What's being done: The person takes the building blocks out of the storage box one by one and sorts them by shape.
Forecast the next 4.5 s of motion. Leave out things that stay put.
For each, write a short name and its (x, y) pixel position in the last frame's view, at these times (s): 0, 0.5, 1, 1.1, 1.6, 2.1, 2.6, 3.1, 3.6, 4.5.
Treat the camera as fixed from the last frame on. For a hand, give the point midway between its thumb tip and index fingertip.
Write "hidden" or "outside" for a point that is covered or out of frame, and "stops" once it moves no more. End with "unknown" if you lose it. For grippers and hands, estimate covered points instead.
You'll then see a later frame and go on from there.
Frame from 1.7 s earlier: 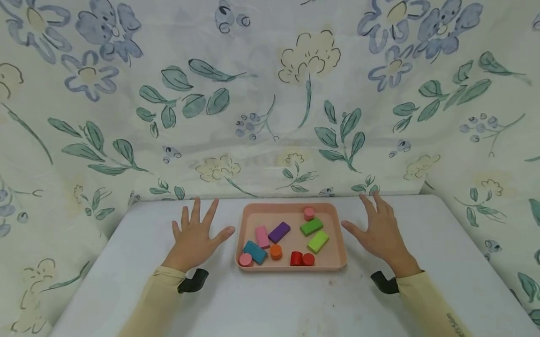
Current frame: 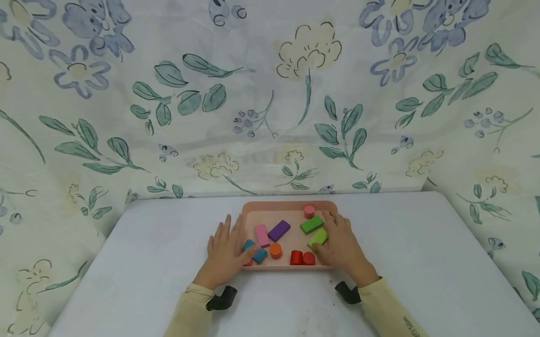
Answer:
lime green rectangular block: (318, 239) (318, 239) (317, 240) (316, 239) (316, 239) (316, 234) (320, 229) (325, 224) (328, 222) (338, 218)
left hand: (236, 228) (244, 232) (243, 236) (243, 236) unknown
right hand: (303, 227) (300, 231) (304, 238) (304, 238) (303, 236) (302, 233) (305, 229) (310, 223) (313, 221) (323, 218)

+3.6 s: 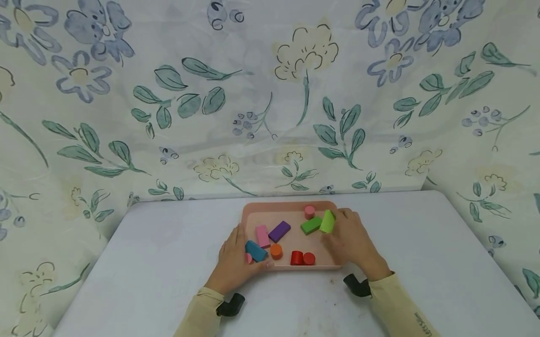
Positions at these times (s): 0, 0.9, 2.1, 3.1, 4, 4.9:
lime green rectangular block: (328, 222) (338, 218) (347, 216) (347, 224) stops
right hand: (313, 221) (323, 218) (333, 215) (333, 222) (334, 224) (333, 217)

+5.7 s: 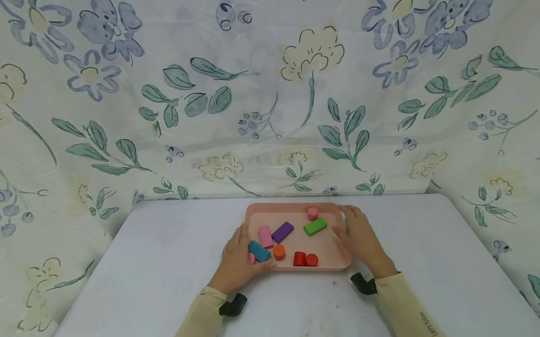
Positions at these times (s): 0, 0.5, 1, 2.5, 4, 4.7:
darker green rectangular block: (316, 227) (316, 227) (316, 227) (314, 233) (318, 231) (328, 226)
right hand: (321, 216) (310, 217) (300, 222) (299, 233) (303, 230) (313, 226)

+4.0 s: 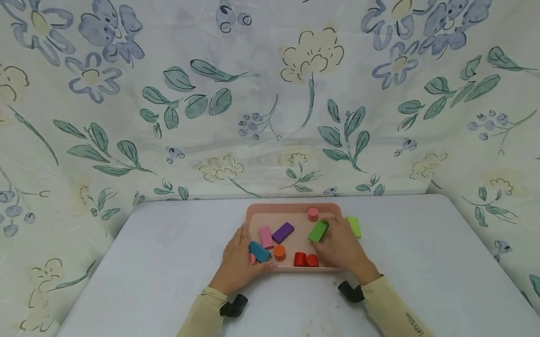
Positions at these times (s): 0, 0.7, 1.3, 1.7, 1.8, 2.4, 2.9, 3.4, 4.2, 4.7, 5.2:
darker green rectangular block: (318, 231) (328, 227) (335, 222) (339, 220) (340, 220) (349, 217) (358, 216) (363, 219) (367, 223) stops
right hand: (303, 231) (313, 227) (320, 222) (325, 219) (325, 219) (335, 216) (344, 215) (349, 217) (354, 221) (354, 224) (354, 227)

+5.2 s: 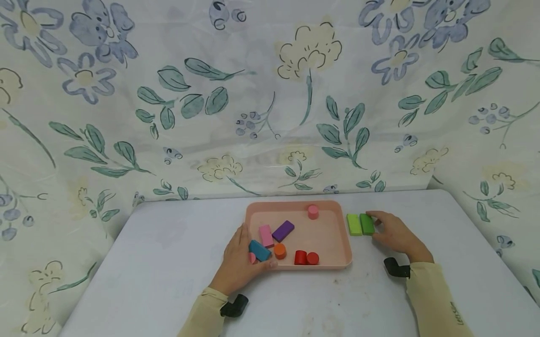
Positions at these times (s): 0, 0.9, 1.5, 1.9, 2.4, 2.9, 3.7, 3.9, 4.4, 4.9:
right hand: (355, 224) (355, 222) (344, 210) (328, 213) (303, 222) (283, 223) (267, 224) (267, 223) (269, 228) (269, 228)

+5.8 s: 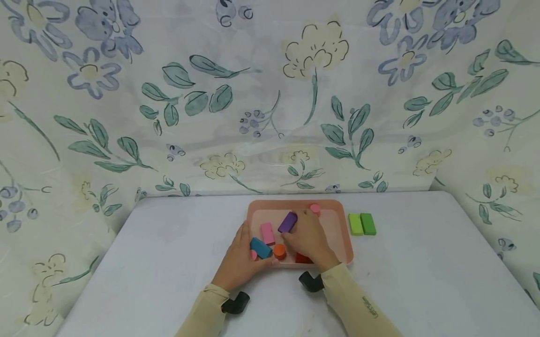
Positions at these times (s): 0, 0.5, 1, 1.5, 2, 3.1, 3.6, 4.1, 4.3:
purple rectangular block: (288, 223) (295, 222) (303, 222) (311, 221) (318, 221) (342, 221) (355, 218) (362, 218) (365, 218)
right hand: (275, 222) (282, 222) (290, 220) (297, 219) (302, 220) (328, 219) (341, 217) (347, 217) (351, 216)

